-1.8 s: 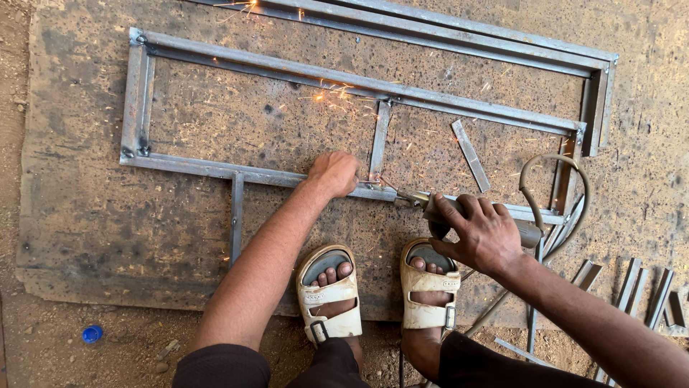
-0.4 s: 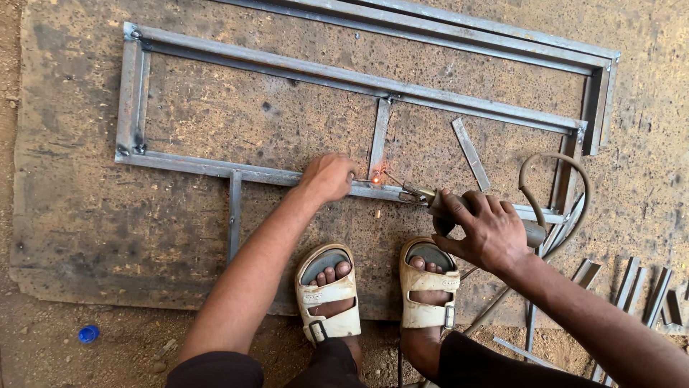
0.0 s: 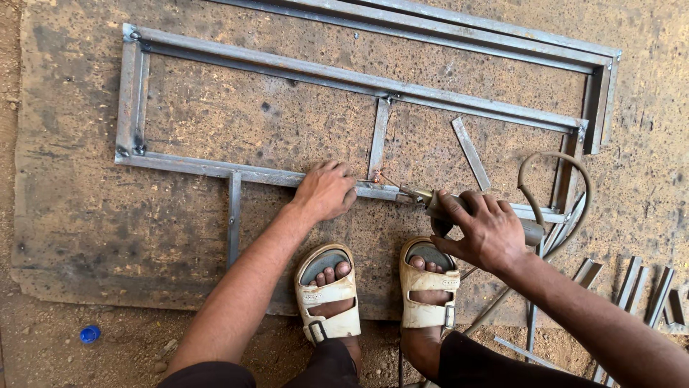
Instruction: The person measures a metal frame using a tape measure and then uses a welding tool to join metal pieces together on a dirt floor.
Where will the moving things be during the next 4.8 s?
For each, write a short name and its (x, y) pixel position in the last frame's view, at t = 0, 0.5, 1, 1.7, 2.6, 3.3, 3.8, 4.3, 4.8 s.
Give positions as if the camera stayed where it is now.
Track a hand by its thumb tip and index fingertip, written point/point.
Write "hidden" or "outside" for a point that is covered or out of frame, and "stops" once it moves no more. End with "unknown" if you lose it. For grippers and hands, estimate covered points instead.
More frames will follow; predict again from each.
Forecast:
welding electrode holder: (452, 211) (443, 214) (441, 214) (439, 213) (439, 211) stops
left hand: (351, 194)/(346, 189) (324, 165)/(326, 156) (315, 166)/(313, 149) (312, 166)/(310, 141) (320, 149)/(299, 122) stops
right hand: (436, 245)/(439, 193) (428, 248)/(428, 199) (425, 247)/(424, 198) (422, 245)/(424, 192) (418, 245)/(420, 191) (422, 247)/(423, 191) (419, 249)/(419, 193) (415, 248)/(415, 192) (420, 238)/(424, 186)

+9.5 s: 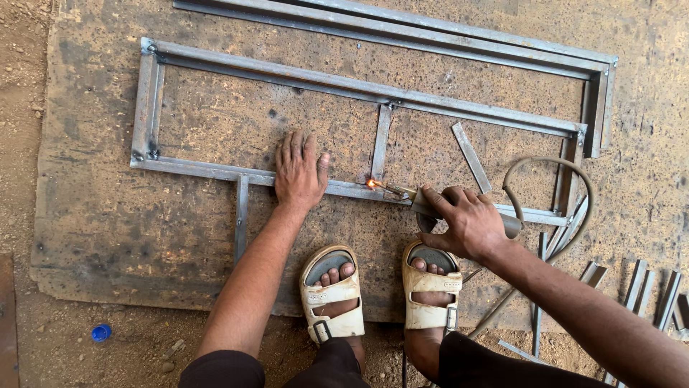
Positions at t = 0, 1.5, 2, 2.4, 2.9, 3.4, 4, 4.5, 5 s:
welding electrode holder: (437, 208) (458, 188) (657, 253) (603, 343) (631, 328) (631, 328) (631, 328) (631, 328) hidden
short flat metal strip: (472, 158) (472, 158) (472, 158) (472, 158) (472, 158) (464, 162) (392, 195) (362, 103) (394, 127)
left hand: (325, 155)/(308, 134) (312, 148)/(286, 117) (314, 148)/(288, 114) (307, 143)/(286, 111) (302, 140)/(280, 112) (256, 74)/(254, 25) (237, 79)/(228, 14) unknown
right hand: (422, 243)/(426, 188) (434, 218)/(451, 163) (603, 258)/(677, 261) (614, 304)/(619, 336) (537, 176)/(533, 182) (458, 173)/(467, 170) (410, 184)/(407, 182) (379, 112)/(369, 102) (426, 127)/(420, 131)

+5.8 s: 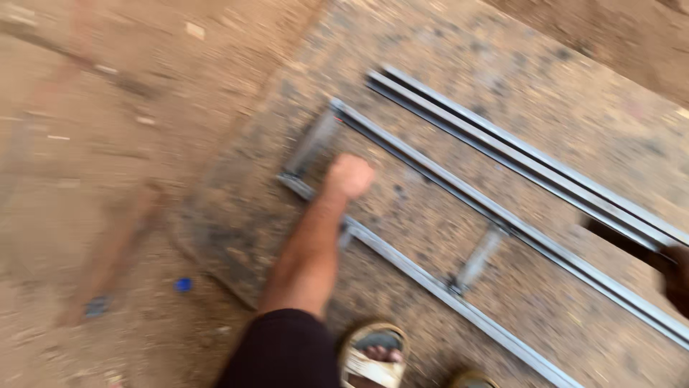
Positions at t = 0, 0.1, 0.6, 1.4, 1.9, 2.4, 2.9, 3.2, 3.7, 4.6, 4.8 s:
short flat metal strip: (630, 245) (632, 247) (573, 253) (493, 222) (451, 206) (378, 158) (371, 139) (373, 143) (363, 144) (442, 154) (432, 177)
left hand: (363, 181)/(361, 181) (374, 189)/(370, 189) (384, 213)/(371, 199) (385, 219)/(368, 202) (359, 210)/(351, 206) (337, 212)/(352, 202) (340, 207)/(351, 201) (354, 199)/(366, 193) (363, 215)/(369, 206) (355, 215)/(374, 203) (349, 216)/(371, 199)
right hand: (607, 263)/(607, 266) (578, 242)/(578, 244) (553, 228)/(555, 227) (532, 235)/(537, 229) (470, 226)/(469, 219) (379, 173)/(386, 157) (372, 164)/(383, 147) (366, 167)/(372, 157) (352, 160)/(340, 165) (445, 178)/(443, 175) (443, 190)/(443, 189)

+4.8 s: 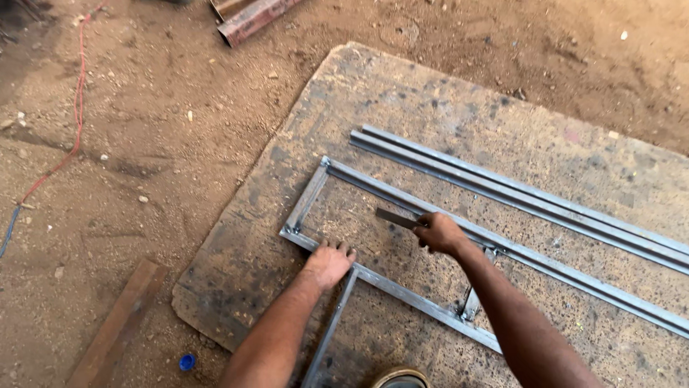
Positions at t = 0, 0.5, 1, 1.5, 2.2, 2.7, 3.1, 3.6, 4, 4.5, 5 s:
short flat metal strip: (402, 221) (400, 217) (367, 210) (345, 200) (360, 217) (481, 236) (629, 318) (524, 378) (538, 348) (611, 274) (608, 251)
left hand: (333, 270)/(352, 250) (317, 277)/(335, 262) (309, 205)/(292, 198) (303, 213)/(293, 212) (293, 183)/(280, 177) (345, 170)/(347, 168) (504, 267)/(509, 271) (474, 279)/(474, 277) (497, 294)/(501, 282) (470, 228)/(462, 219) (470, 236)/(476, 224)
right hand: (416, 230)/(417, 229) (421, 225)/(429, 227) (380, 227)/(374, 220) (358, 208)/(357, 207) (378, 229)/(375, 232) (513, 250)/(513, 252) (675, 351)/(668, 350) outside (581, 380)/(568, 372) (643, 283)/(637, 282) (635, 245)/(632, 245)

